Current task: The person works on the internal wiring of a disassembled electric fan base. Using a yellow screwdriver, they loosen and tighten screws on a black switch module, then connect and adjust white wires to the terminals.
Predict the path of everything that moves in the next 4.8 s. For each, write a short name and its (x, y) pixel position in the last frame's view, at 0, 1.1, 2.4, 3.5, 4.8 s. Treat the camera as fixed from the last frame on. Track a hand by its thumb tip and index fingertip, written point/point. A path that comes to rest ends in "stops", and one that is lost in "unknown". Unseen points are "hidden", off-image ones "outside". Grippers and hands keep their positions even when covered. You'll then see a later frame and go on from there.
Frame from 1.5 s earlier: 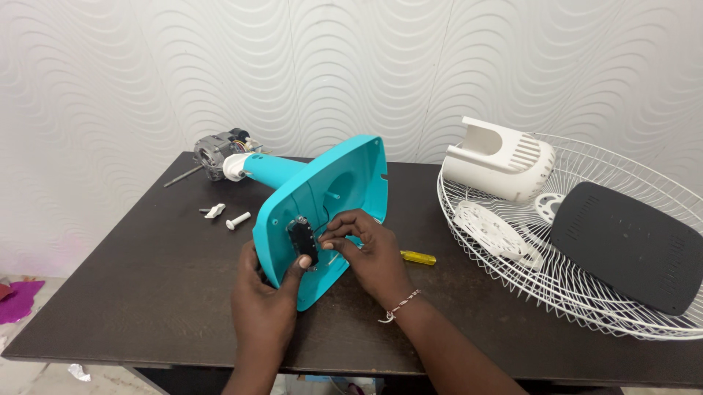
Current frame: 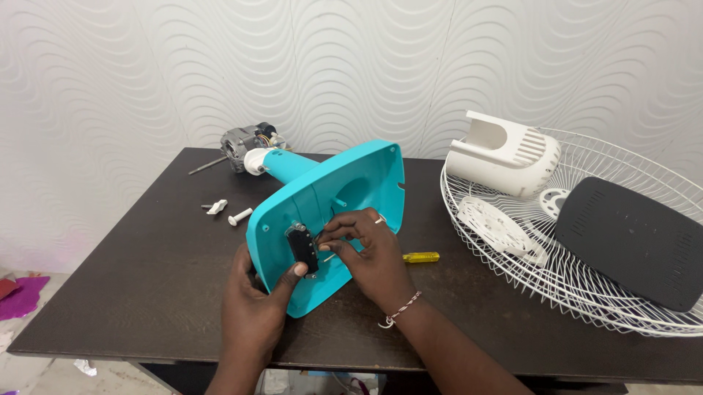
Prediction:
teal fan base with motor: (327, 223) (331, 224) (343, 223) (329, 225) (318, 229)
left hand: (306, 266)/(277, 239) (307, 263)/(283, 239) (328, 261)/(329, 250) (316, 256)/(300, 258) (297, 269)/(280, 238)
right hand: (329, 244)/(330, 229) (330, 250)/(330, 228) (338, 247)/(353, 218) (328, 264)/(335, 259) (308, 249)/(304, 246)

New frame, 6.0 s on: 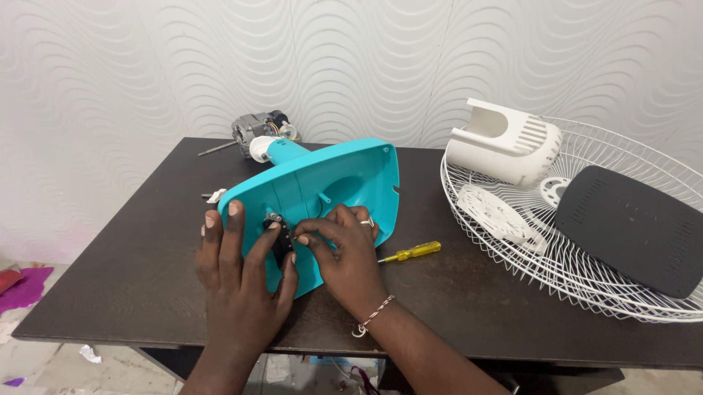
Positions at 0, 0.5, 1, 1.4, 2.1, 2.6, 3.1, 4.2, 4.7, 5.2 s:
left hand: (290, 259)/(273, 228) (290, 258)/(273, 228) (289, 259)/(273, 228) (290, 258)/(276, 229) (297, 263)/(281, 258) (294, 257)/(267, 266) (299, 267)/(278, 262) (296, 262)/(286, 252) (290, 262)/(273, 264) (290, 266)/(275, 268)
right hand: (299, 239)/(298, 235) (300, 240)/(297, 234) (297, 241)/(295, 235) (299, 246)/(298, 238) (298, 259)/(299, 252) (298, 261)/(300, 253) (298, 260)/(302, 252) (307, 258)/(307, 250) (303, 266)/(306, 259) (305, 271)/(307, 261)

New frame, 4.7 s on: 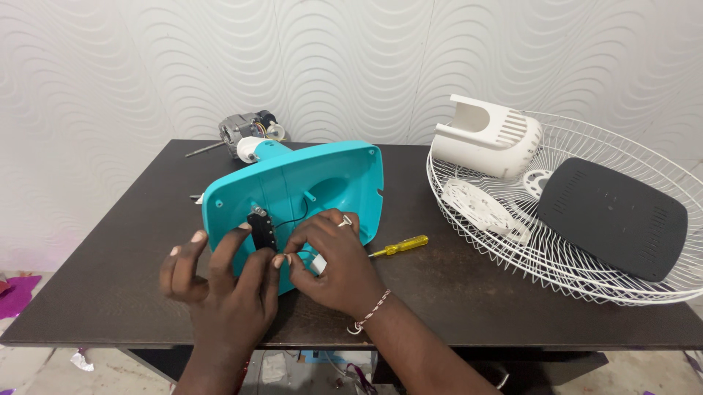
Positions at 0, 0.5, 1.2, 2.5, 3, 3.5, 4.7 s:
left hand: (278, 259)/(262, 261) (279, 263)/(264, 265) (286, 267)/(270, 263) (272, 255)/(257, 233) (265, 254)/(252, 233) stops
right hand: (291, 262)/(294, 255) (293, 267)/(295, 257) (293, 263)/(295, 253) (291, 240)/(288, 229) (279, 242)/(277, 229) stops

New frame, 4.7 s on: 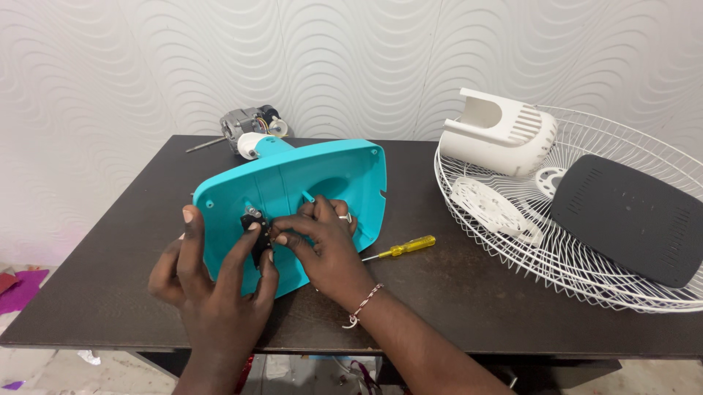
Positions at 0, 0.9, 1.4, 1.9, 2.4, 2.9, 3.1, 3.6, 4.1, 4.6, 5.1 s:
left hand: (266, 255)/(251, 235) (266, 254)/(251, 233) (271, 258)/(283, 244) (272, 264)/(260, 259) (267, 261)/(255, 259) (278, 259)/(263, 263) (281, 262)/(264, 259) (276, 267)/(268, 261) (275, 267)/(263, 260) (279, 266)/(266, 261) (261, 268)/(258, 252)
right hand: (277, 243)/(276, 232) (281, 242)/(282, 234) (298, 248)/(292, 238) (285, 261)/(290, 251) (280, 266)/(286, 253) (289, 261)/(295, 252) (289, 258)/(297, 247) (291, 263)/(298, 252) (292, 263)/(301, 252) (293, 265)/(298, 254) (288, 255)/(294, 248)

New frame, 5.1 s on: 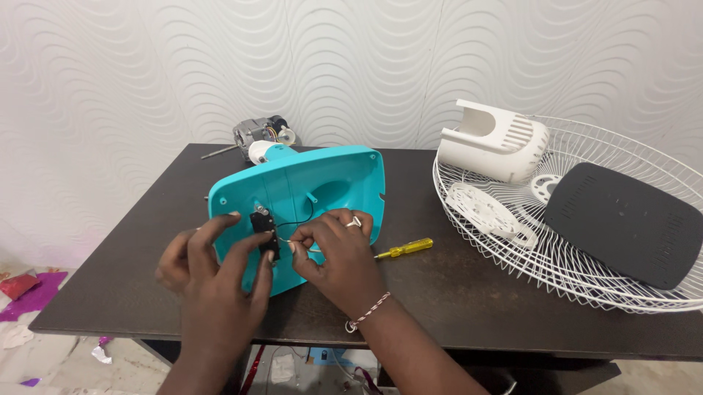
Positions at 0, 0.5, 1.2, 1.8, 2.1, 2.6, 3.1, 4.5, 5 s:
left hand: (266, 262)/(263, 246) (266, 267)/(262, 250) (264, 271)/(261, 254) (265, 275)/(261, 257) (266, 278)/(261, 257) (267, 276)/(262, 259) (270, 282)/(266, 257) stops
right hand: (292, 250)/(297, 244) (290, 248)/(297, 245) (287, 246)/(297, 247) (284, 246)/(295, 246) (283, 246)/(292, 247) (280, 247)/(291, 245) (281, 243)/(290, 241) (285, 250)/(283, 230) (283, 250)/(280, 236)

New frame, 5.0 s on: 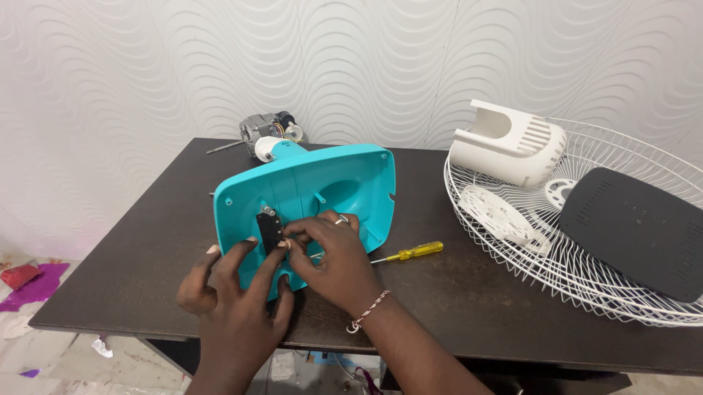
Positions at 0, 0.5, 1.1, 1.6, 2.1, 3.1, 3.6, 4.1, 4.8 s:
white cylindrical capacitor with wires: hidden hidden hidden (329, 266) (326, 270) (343, 241) (344, 228) (340, 213) (336, 213)
left hand: (281, 285)/(279, 254) (281, 286)/(278, 255) (281, 284)/(275, 255) (278, 279)/(269, 253) (276, 279)/(269, 257) (280, 287)/(277, 262) (325, 297)/(318, 269) (328, 242)/(325, 233) (327, 245)/(330, 248)
right hand: (290, 250)/(287, 236) (291, 250)/(292, 243) (317, 246)/(309, 230) (313, 264)/(308, 247) (321, 284)/(327, 249) (328, 253)/(342, 233) (332, 242)/(345, 223) (337, 232)/(341, 220) (335, 232)/(337, 220)

